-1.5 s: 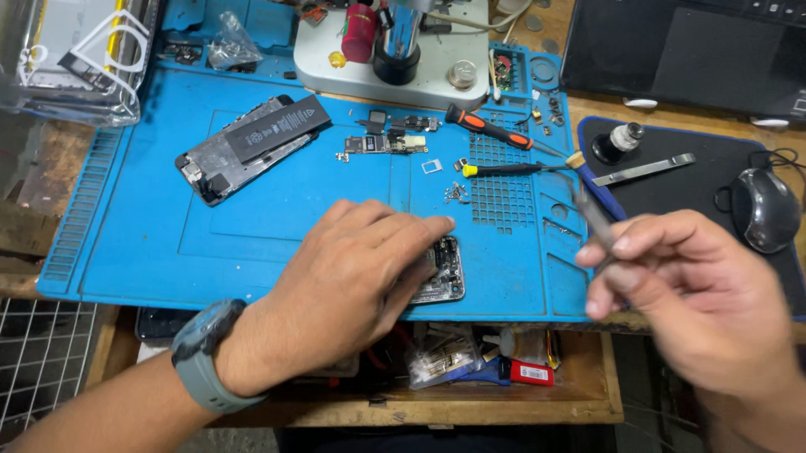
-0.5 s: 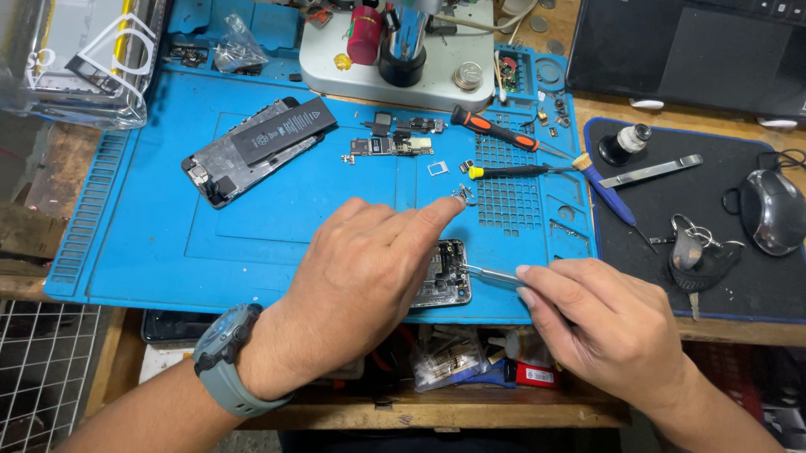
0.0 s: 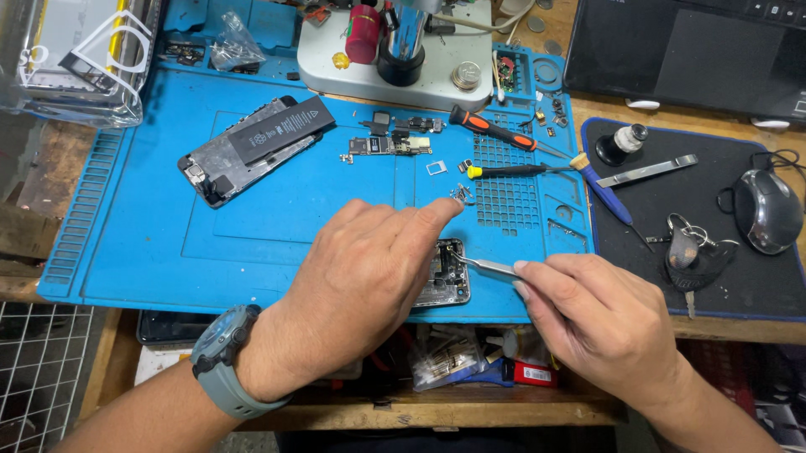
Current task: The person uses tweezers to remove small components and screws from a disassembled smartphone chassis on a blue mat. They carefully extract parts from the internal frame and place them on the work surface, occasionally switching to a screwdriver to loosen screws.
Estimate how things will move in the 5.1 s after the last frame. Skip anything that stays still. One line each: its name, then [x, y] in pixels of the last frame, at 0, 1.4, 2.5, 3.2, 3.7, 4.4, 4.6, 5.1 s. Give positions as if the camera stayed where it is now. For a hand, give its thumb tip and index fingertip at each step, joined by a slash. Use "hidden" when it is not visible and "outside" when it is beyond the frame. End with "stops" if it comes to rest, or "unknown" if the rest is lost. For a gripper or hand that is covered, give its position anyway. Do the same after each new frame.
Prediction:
curved metal tweezers: [504, 271] [504, 288] [495, 290] [506, 283] [507, 284] [508, 291] [507, 290] [509, 271]
left hand: [426, 251]/[453, 201] [419, 252]/[444, 201] [413, 253]/[437, 203] stops
right hand: [521, 287]/[525, 264] [517, 304]/[518, 287] [511, 313]/[509, 292] [526, 300]/[532, 287] [523, 305]/[528, 290] [521, 312]/[523, 299] [523, 311]/[529, 298] [528, 294]/[530, 272]

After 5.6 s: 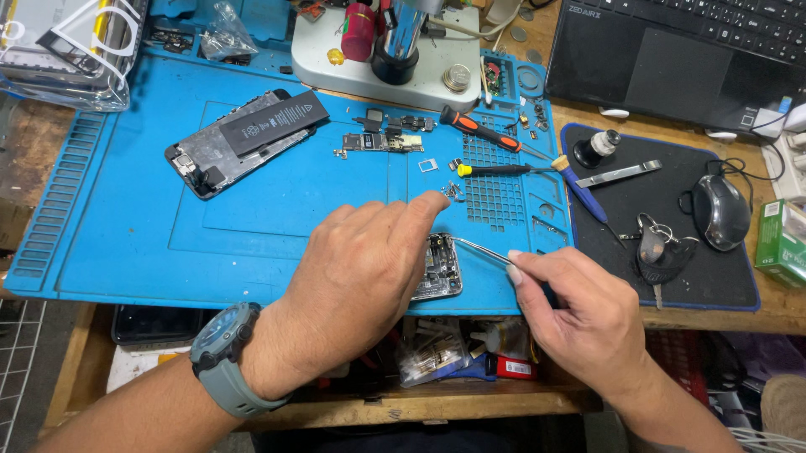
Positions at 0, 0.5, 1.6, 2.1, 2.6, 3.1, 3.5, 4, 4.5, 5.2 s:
curved metal tweezers: [497, 257] [514, 248] hidden [503, 248] [490, 250] [488, 247] [521, 235] [495, 248] [506, 250] [509, 252]
silver smartphone chassis: [436, 268] [434, 270] [407, 263] [414, 259] [416, 250] [414, 248] [428, 271] [428, 272] [465, 303] [475, 299]
left hand: [419, 243]/[440, 200] [418, 246]/[435, 201] [405, 312]/[413, 180] [430, 318]/[424, 193] [431, 311]/[413, 151] [428, 303]/[405, 147] [430, 323]/[430, 166] [440, 324]/[435, 174] [443, 338]/[445, 292] [448, 335]/[457, 305]
right hand: [513, 272]/[518, 256] [539, 267]/[538, 245] [759, 356]/[776, 322] [527, 268]/[513, 235] [513, 268]/[497, 241] [512, 268]/[496, 239] [542, 255]/[534, 227] [521, 272]/[504, 244] [526, 271]/[520, 246] [529, 278]/[513, 249]

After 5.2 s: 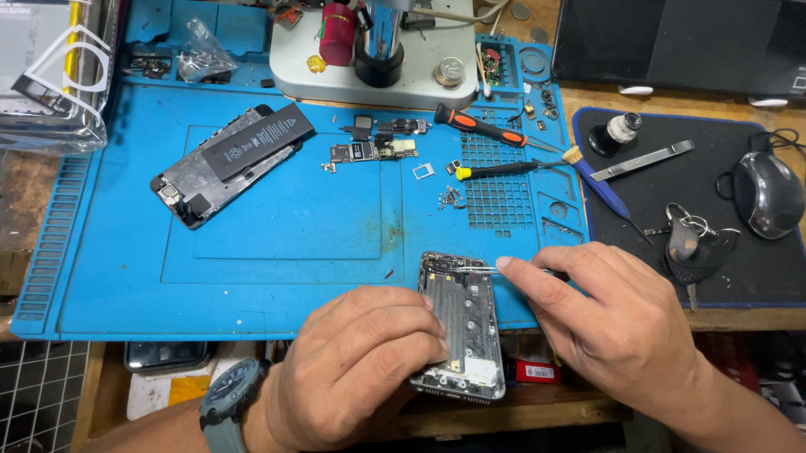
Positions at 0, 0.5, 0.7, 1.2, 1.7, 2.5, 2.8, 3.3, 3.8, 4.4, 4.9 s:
curved metal tweezers: [496, 271] [526, 241] [554, 252] [589, 246] stops
silver smartphone chassis: [458, 327] [459, 330] [455, 327] [397, 305] [366, 304] [367, 287] [366, 280] [362, 281] [361, 282] stops
black screwdriver with yellow cap: [501, 170] [501, 170] [501, 170] [500, 171] [502, 142] [451, 254] [443, 251] [437, 253] [412, 263] stops
left hand: [432, 366]/[436, 337] [425, 383]/[438, 352] [442, 377]/[453, 367] [387, 357]/[413, 341] [401, 345]/[352, 278] [391, 339]/[348, 218] [389, 332]/[349, 208] [389, 337]/[347, 209] stops
right hand: [529, 291]/[506, 263] [558, 269]/[538, 231] [597, 233]/[595, 200] [536, 178]/[536, 151] [509, 162]/[495, 133] [438, 278]/[450, 225] [426, 273]/[444, 221] [419, 274]/[433, 234] [400, 289]/[386, 252] [401, 277]/[381, 247] [399, 280]/[385, 255]

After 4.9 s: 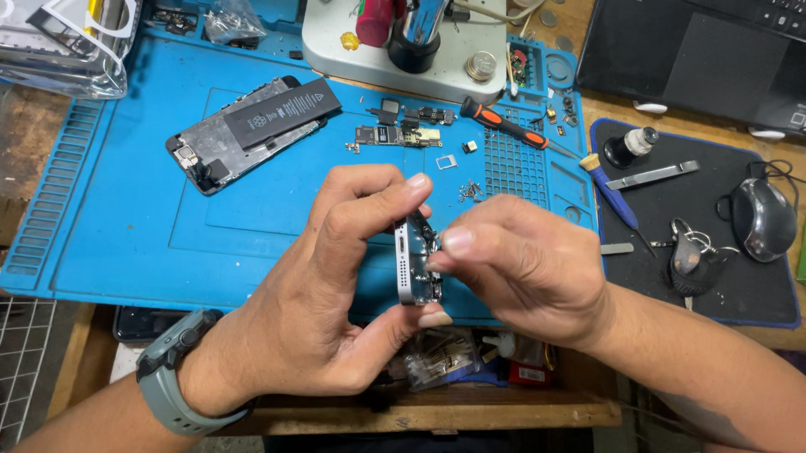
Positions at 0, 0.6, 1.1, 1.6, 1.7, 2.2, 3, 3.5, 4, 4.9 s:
left hand: [438, 313]/[425, 186] [432, 314]/[422, 189] [431, 313]/[423, 188] [418, 312]/[423, 188] [415, 312]/[421, 189] [415, 313]/[428, 194] [421, 312]/[424, 190] stops
right hand: [440, 264]/[443, 236] [447, 255]/[441, 221] [446, 263]/[439, 235] [437, 247]/[439, 212] [442, 257]/[433, 233] [436, 271]/[450, 224] [442, 258]/[439, 227] [449, 261]/[447, 231] [440, 262]/[444, 248] [440, 246]/[448, 215]

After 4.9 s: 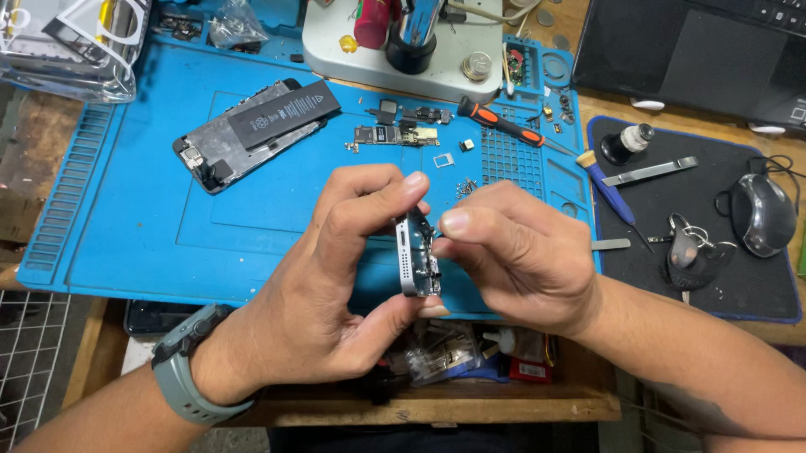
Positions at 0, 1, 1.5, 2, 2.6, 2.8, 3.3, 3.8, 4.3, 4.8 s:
silver smartphone chassis: [416, 253] [415, 254] [418, 253] [416, 244] [422, 251] [423, 254] [425, 252] [428, 253] [400, 233] [389, 247]
black screwdriver with yellow cap: [437, 235] [438, 240] [453, 230] [544, 166] [548, 165] [547, 163] [565, 141] [570, 147] [598, 146] [594, 129]
left hand: [415, 306]/[408, 189] [427, 306]/[414, 184] [429, 304]/[417, 179] [419, 298]/[410, 176] [427, 302]/[422, 184] [427, 301]/[423, 185] [422, 297]/[418, 195] [431, 298]/[430, 192] [400, 285]/[390, 117] [378, 296]/[382, 197]
right hand: [433, 240]/[435, 208] [436, 258]/[442, 223] [445, 240]/[457, 192] [521, 180]/[561, 91] [522, 171]/[557, 91] [519, 169]/[521, 110] [543, 141]/[529, 129] [561, 144]/[538, 138] [583, 154]/[555, 136] [595, 103]/[564, 107]

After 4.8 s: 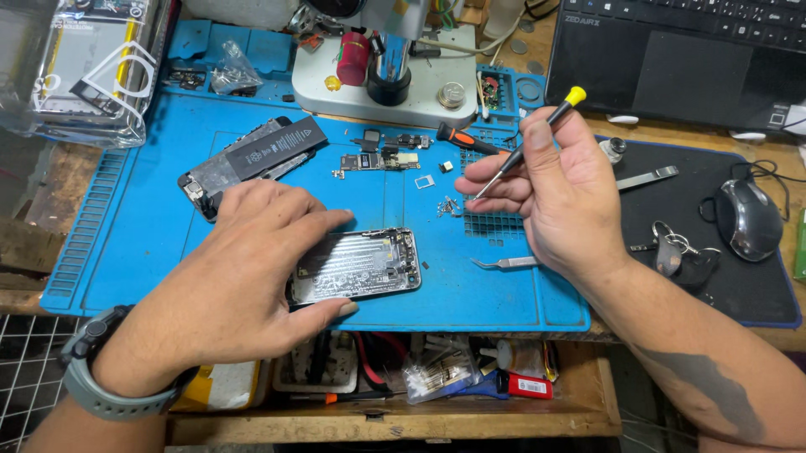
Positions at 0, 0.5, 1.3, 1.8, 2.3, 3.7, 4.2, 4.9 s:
curved metal tweezers: [519, 263] [519, 263] [516, 260] [481, 244] [465, 246] [491, 221] [509, 256] [581, 265]
silver smartphone chassis: [355, 266] [358, 269] [354, 272] [361, 277] [359, 279] [358, 280] [364, 282] [366, 282]
black screwdriver with yellow cap: [525, 146] [533, 148] [548, 241] stops
left hand: [346, 311]/[347, 220] [355, 316]/[346, 231] [358, 316]/[341, 242] [370, 322]/[337, 252] [371, 323]/[334, 256] [366, 321]/[341, 249] [371, 322]/[351, 249] [376, 323]/[381, 250]
right hand: [541, 122]/[518, 127] [547, 126]/[529, 129] [525, 282]/[524, 253] [483, 257]/[487, 236] [467, 258]/[471, 239] [490, 235]/[498, 216] [510, 272]/[510, 241] [591, 373]/[575, 270]

